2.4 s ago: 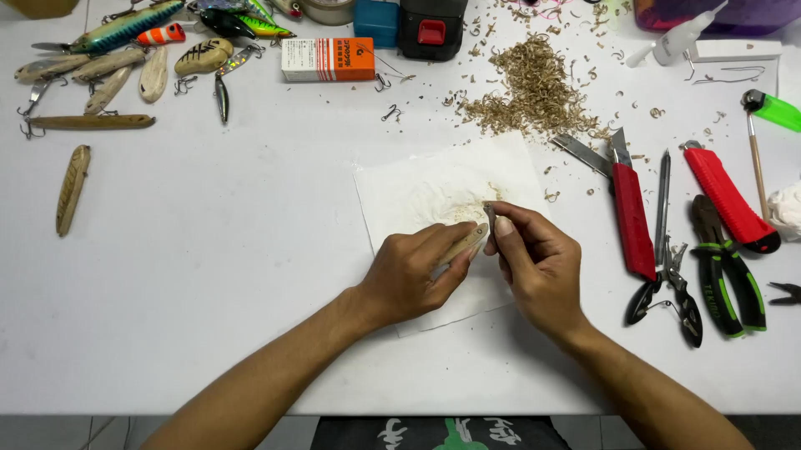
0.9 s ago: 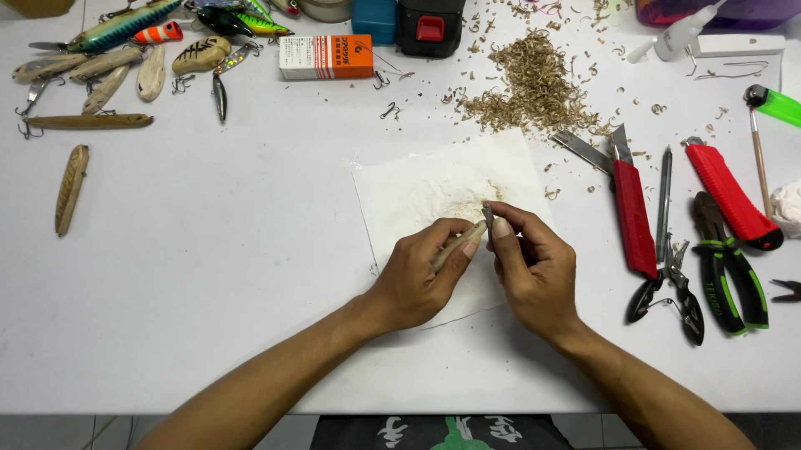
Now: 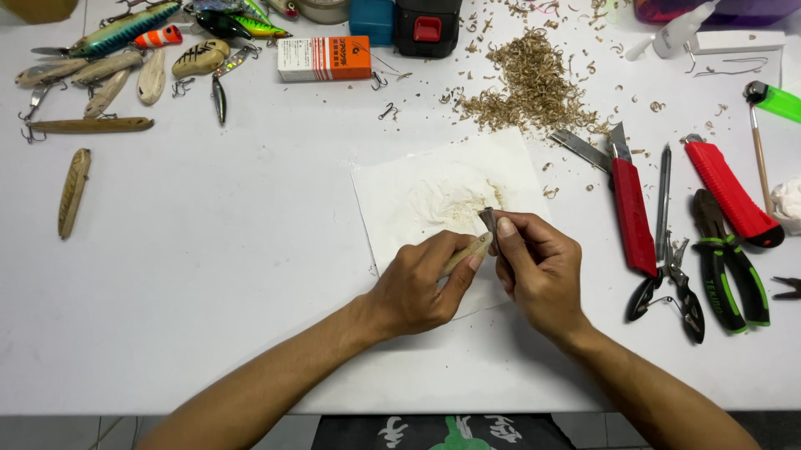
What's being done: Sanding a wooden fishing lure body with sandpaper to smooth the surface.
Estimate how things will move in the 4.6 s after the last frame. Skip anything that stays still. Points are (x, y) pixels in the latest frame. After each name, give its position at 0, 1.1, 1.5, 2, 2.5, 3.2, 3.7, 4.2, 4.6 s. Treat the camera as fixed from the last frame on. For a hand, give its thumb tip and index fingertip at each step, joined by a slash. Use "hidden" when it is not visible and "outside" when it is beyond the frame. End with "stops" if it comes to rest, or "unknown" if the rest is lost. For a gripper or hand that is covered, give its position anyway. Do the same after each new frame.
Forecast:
wooden lure body: (462, 256) (458, 252) (452, 250) (451, 251) (464, 248) (471, 251) (462, 243) (452, 241) (458, 238)
folded gray sandpaper: (489, 225) (493, 226) (489, 229) (487, 229) (489, 228) (491, 224) (504, 215) (482, 223) (501, 212)
left hand: (475, 253)/(474, 247) (473, 248)/(476, 251) (466, 242)/(471, 248) (467, 248)/(471, 246) (474, 246)/(474, 238) (478, 253)/(478, 243) (465, 240)/(477, 250) (458, 230)/(468, 258) (457, 225)/(470, 258)
right hand: (505, 226)/(484, 214) (508, 228)/(486, 216) (504, 233)/(483, 221) (500, 234)/(482, 219) (503, 234)/(486, 222) (507, 228)/(488, 216) (521, 216)/(500, 202) (490, 226)/(482, 205) (520, 213)/(502, 198)

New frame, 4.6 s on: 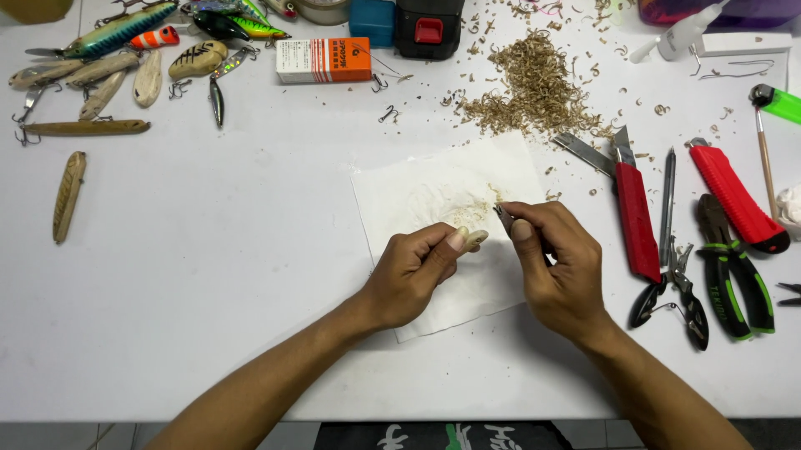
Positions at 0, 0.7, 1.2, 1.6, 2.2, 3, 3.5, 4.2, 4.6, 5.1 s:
wooden lure body: (461, 245) (447, 250) (455, 254) (455, 251) (458, 251) (461, 261) (480, 234) (471, 247) (463, 252) (461, 252)
folded gray sandpaper: (504, 219) (488, 230) (501, 221) (487, 232) (512, 220) (527, 241) (564, 210) (557, 202) (534, 208) (510, 251)
left hand: (459, 232)/(473, 266) (465, 248)/(474, 256) (462, 258)/(469, 252) (459, 254)/(474, 256) (457, 250)/(478, 250) (472, 266)/(478, 240) (471, 259)/(462, 222) (450, 246)/(450, 238) (443, 251)/(446, 245) (440, 252)/(443, 246)
right hand: (524, 220)/(505, 204) (495, 232)/(487, 212) (510, 231)/(501, 205) (495, 241)/(484, 217) (509, 225)/(505, 198) (488, 247)/(484, 234) (530, 215)/(522, 215) (573, 194)/(545, 183) (535, 218)/(528, 196) (514, 253)/(511, 239)

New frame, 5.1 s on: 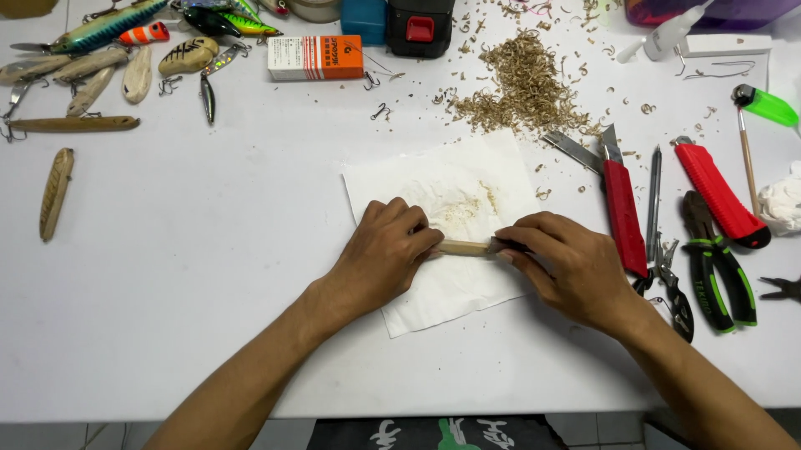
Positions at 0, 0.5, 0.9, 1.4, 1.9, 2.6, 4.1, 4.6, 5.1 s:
folded gray sandpaper: (501, 245) (467, 249) (462, 249) (463, 249) (467, 249) (484, 252) (485, 248) (491, 249) (491, 251)
right hand: (504, 248)/(502, 233) (475, 249)/(470, 244) (469, 248)/(464, 246) (472, 247)/(469, 245) (475, 251)/(470, 247) (489, 253)/(489, 249) (493, 247)/(491, 241) (498, 250)/(494, 246) (495, 248)/(495, 246)

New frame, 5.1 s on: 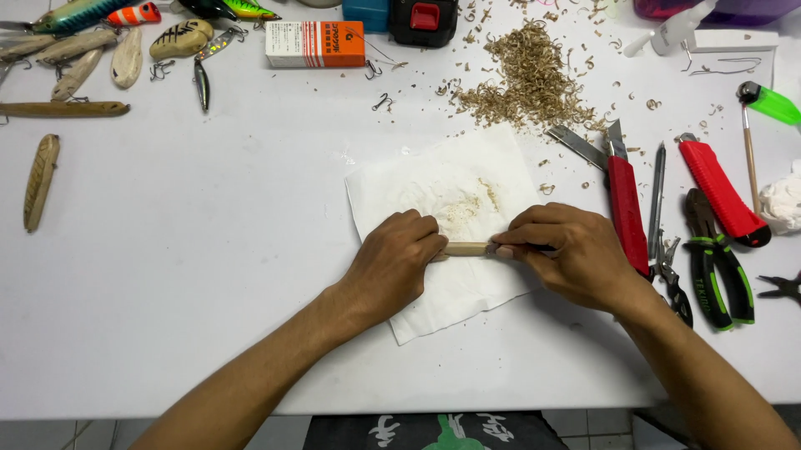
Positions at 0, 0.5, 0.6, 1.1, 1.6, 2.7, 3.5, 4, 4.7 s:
folded gray sandpaper: (496, 249) (496, 248) (499, 248) (505, 242) (463, 247) (485, 249) (459, 250) (479, 252) (458, 251)
right hand: (501, 245)/(500, 243) (502, 248)/(502, 242) (503, 247)/(502, 243) (513, 244)/(508, 236) (474, 247)/(469, 241) (495, 250)/(492, 244) (471, 252)/(465, 248) (489, 251)/(485, 247) (468, 251)/(464, 249)

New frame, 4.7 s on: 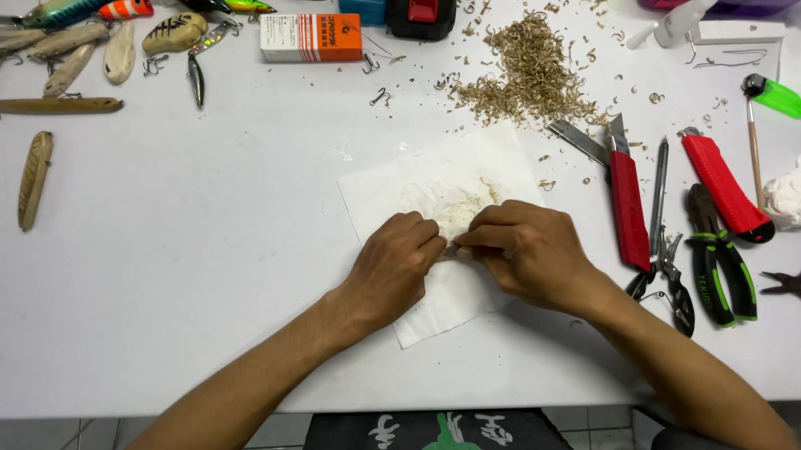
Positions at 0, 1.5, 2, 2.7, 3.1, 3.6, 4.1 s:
folded gray sandpaper: (457, 249) (496, 250) (471, 249) (456, 250) (497, 249) (494, 250) (458, 249)
right hand: (467, 248)/(463, 246) (505, 250)/(505, 248) (481, 250)/(481, 246) (470, 248)/(465, 248) (505, 251)/(505, 249) (504, 251)/(503, 247) (471, 247)/(466, 247)

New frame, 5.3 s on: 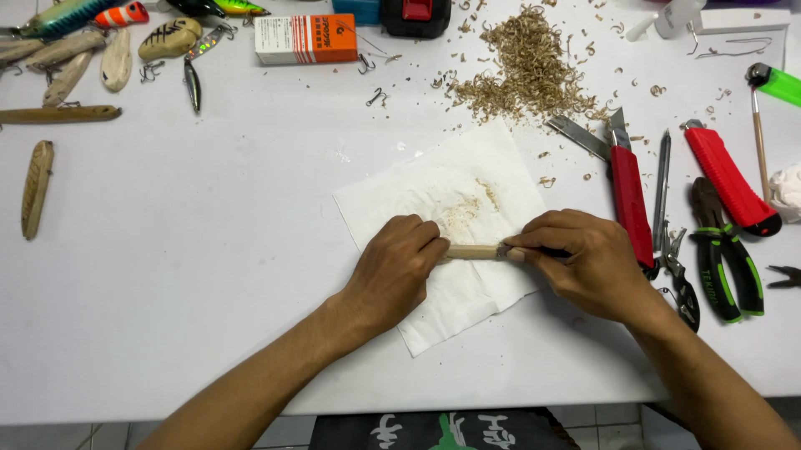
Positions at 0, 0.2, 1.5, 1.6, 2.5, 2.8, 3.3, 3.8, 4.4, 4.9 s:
wooden lure body: (461, 251) (463, 239) (442, 231) stops
folded gray sandpaper: (506, 250) (530, 227) (494, 227) (487, 232) (467, 232) (452, 232) (475, 231) (477, 232) (478, 229) (460, 229)
left hand: (433, 246)/(440, 251) (417, 232)/(435, 238) (411, 230)/(420, 232) (412, 230)/(419, 234) (404, 228)/(412, 241) stops
right hand: (512, 249)/(512, 245) (533, 234)/(527, 219) (496, 228)/(496, 218) (488, 235)/(488, 224) (476, 231)/(473, 225) (460, 234)/(457, 228) (482, 229)/(482, 225) (483, 231)/(484, 229) (485, 230)/(485, 226) (474, 229)/(467, 223)

